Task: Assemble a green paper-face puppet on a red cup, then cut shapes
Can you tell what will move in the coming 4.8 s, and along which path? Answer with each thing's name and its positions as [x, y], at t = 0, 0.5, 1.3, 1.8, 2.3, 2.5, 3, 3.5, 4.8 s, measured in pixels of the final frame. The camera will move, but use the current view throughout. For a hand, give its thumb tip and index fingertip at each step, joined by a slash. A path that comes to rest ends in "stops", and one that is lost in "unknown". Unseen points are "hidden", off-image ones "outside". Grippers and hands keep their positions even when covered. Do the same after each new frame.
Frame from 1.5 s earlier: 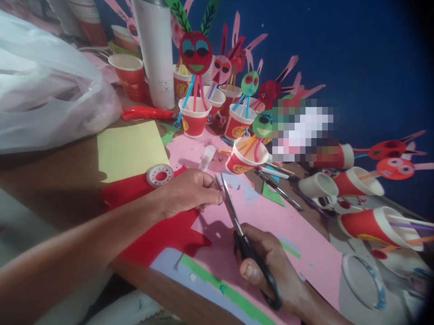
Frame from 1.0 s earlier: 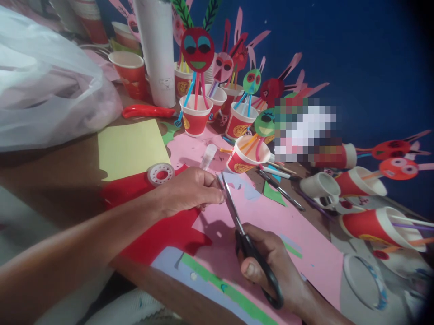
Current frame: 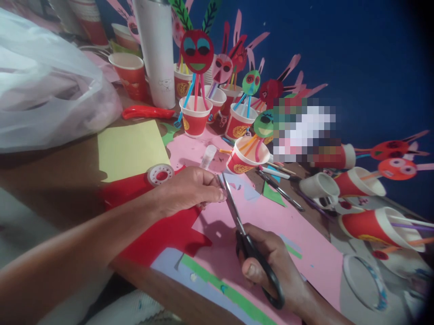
black-handled scissors: [242, 234] [242, 233] [242, 233] [246, 230] [259, 221] [261, 223] [279, 223] [279, 222] [306, 213]
small pink paper piece: [221, 183] [222, 182] [222, 182] [221, 181] [211, 175] [213, 181] hidden hidden [268, 221]
left hand: [226, 196]/[220, 202] [227, 193]/[219, 199] [227, 194]/[220, 199] [226, 191]/[220, 197] [210, 167]/[211, 179] [211, 174]/[212, 189] [225, 206]/[223, 214] [246, 198]/[241, 202] [266, 206]/[251, 217]
right hand: [241, 268]/[242, 258] [244, 266]/[240, 256] [243, 267]/[240, 258] [247, 262]/[244, 254] [258, 246]/[257, 232] [266, 247]/[262, 226] [272, 242]/[272, 222] [272, 241]/[270, 223] [283, 229]/[286, 212]

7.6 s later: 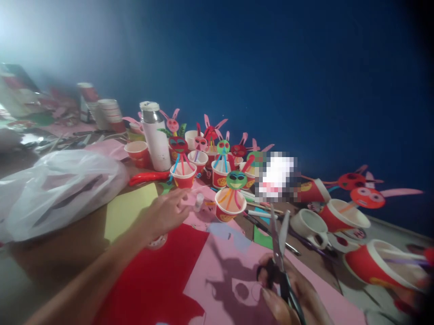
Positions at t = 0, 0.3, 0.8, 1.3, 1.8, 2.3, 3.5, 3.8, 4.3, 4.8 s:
black-handled scissors: [279, 265] [250, 257] [246, 254] [248, 250] [238, 255] [229, 263] [228, 268] [229, 269] [229, 269] [231, 264]
small pink paper piece: [246, 292] [228, 289] [225, 262] [229, 265] [222, 248] [211, 234] [212, 243] [212, 244] [212, 245] [209, 238]
left hand: [187, 206]/[191, 193] [229, 260]/[227, 264] [232, 260]/[223, 261] [237, 261]/[229, 266] [222, 247]/[217, 253] [215, 236]/[215, 240] [214, 248]/[216, 252] [213, 250]/[217, 251] [215, 250]/[217, 252] [219, 243]/[216, 253]
right hand: [257, 280]/[257, 262] [252, 295]/[240, 266] [242, 279]/[237, 260] [233, 275]/[235, 252] [232, 282]/[230, 261] [227, 290]/[232, 281] [224, 298]/[226, 285] [225, 298]/[230, 290] [225, 299]/[232, 293] [228, 290]/[230, 286]

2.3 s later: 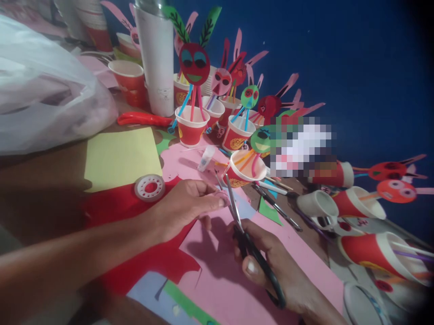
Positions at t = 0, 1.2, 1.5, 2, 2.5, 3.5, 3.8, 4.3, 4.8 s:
black-handled scissors: [240, 231] [238, 236] [240, 238] [239, 238] [244, 234] [239, 240] stops
small pink paper piece: [223, 198] [222, 208] [221, 208] [221, 209] [218, 201] [214, 201] stops
left hand: [229, 200]/[227, 205] [224, 214]/[226, 217] [223, 215]/[226, 217] [224, 215]/[225, 217] [232, 209]/[225, 218] [224, 214]/[226, 215] [224, 214]/[226, 214] [224, 214]/[225, 216] [223, 215]/[223, 217]
right hand: [239, 262]/[238, 249] [234, 269]/[231, 252] [235, 269]/[236, 258] [235, 270]/[238, 261] [241, 262]/[238, 254] [236, 273]/[236, 263] [237, 272]/[235, 261] [235, 271]/[237, 263] [234, 272]/[238, 264]

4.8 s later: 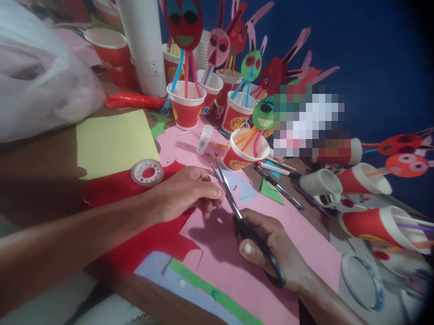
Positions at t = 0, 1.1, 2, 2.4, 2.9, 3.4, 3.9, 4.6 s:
small pink paper piece: [213, 181] [208, 175] [208, 174] [208, 174] [208, 174] [213, 172] stops
left hand: [223, 195]/[223, 198] [225, 186]/[220, 194] [223, 189]/[217, 193] [222, 189]/[214, 192] [220, 191]/[214, 192] [224, 185]/[221, 192] [220, 189]/[216, 194] [219, 189]/[214, 196]

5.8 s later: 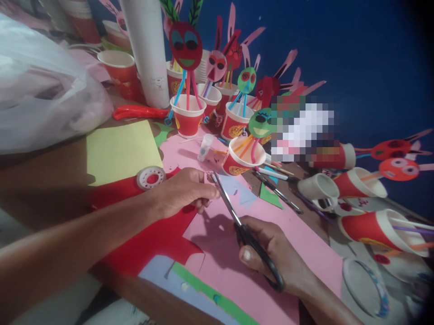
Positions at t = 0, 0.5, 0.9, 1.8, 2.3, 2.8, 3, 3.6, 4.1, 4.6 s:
left hand: [218, 196]/[211, 201] [227, 189]/[220, 199] [222, 188]/[217, 196] [220, 190]/[213, 196] [218, 192]/[213, 197] [217, 192]/[212, 197] [217, 192]/[211, 198] [221, 189]/[216, 195] [221, 189]/[215, 193] [217, 193]/[212, 195]
right hand: [236, 257]/[240, 247] [239, 252]/[240, 244] [234, 254]/[238, 247] [238, 253]/[239, 249] [236, 256]/[238, 248] [235, 257]/[238, 248] [235, 255]/[237, 244] [236, 250]/[232, 239] [237, 251]/[236, 242] [238, 253]/[234, 243]

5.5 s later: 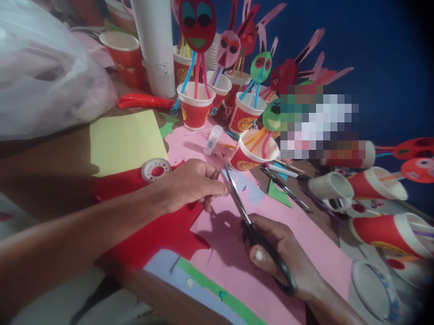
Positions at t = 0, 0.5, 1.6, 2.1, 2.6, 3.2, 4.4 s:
small pink paper piece: [224, 178] [224, 178] [228, 176] [225, 174] [224, 176] [229, 170] [228, 175]
left hand: [227, 191]/[223, 195] [226, 192]/[223, 196] [232, 187]/[224, 195] [231, 191]/[223, 196] [229, 191]/[222, 195] [237, 183]/[225, 191] [232, 189]/[225, 192]
right hand: [247, 252]/[241, 239] [247, 253]/[243, 242] [249, 254]/[246, 246] [248, 260]/[247, 247] [246, 260]/[247, 249] [251, 252]/[248, 244] [248, 255]/[245, 246]

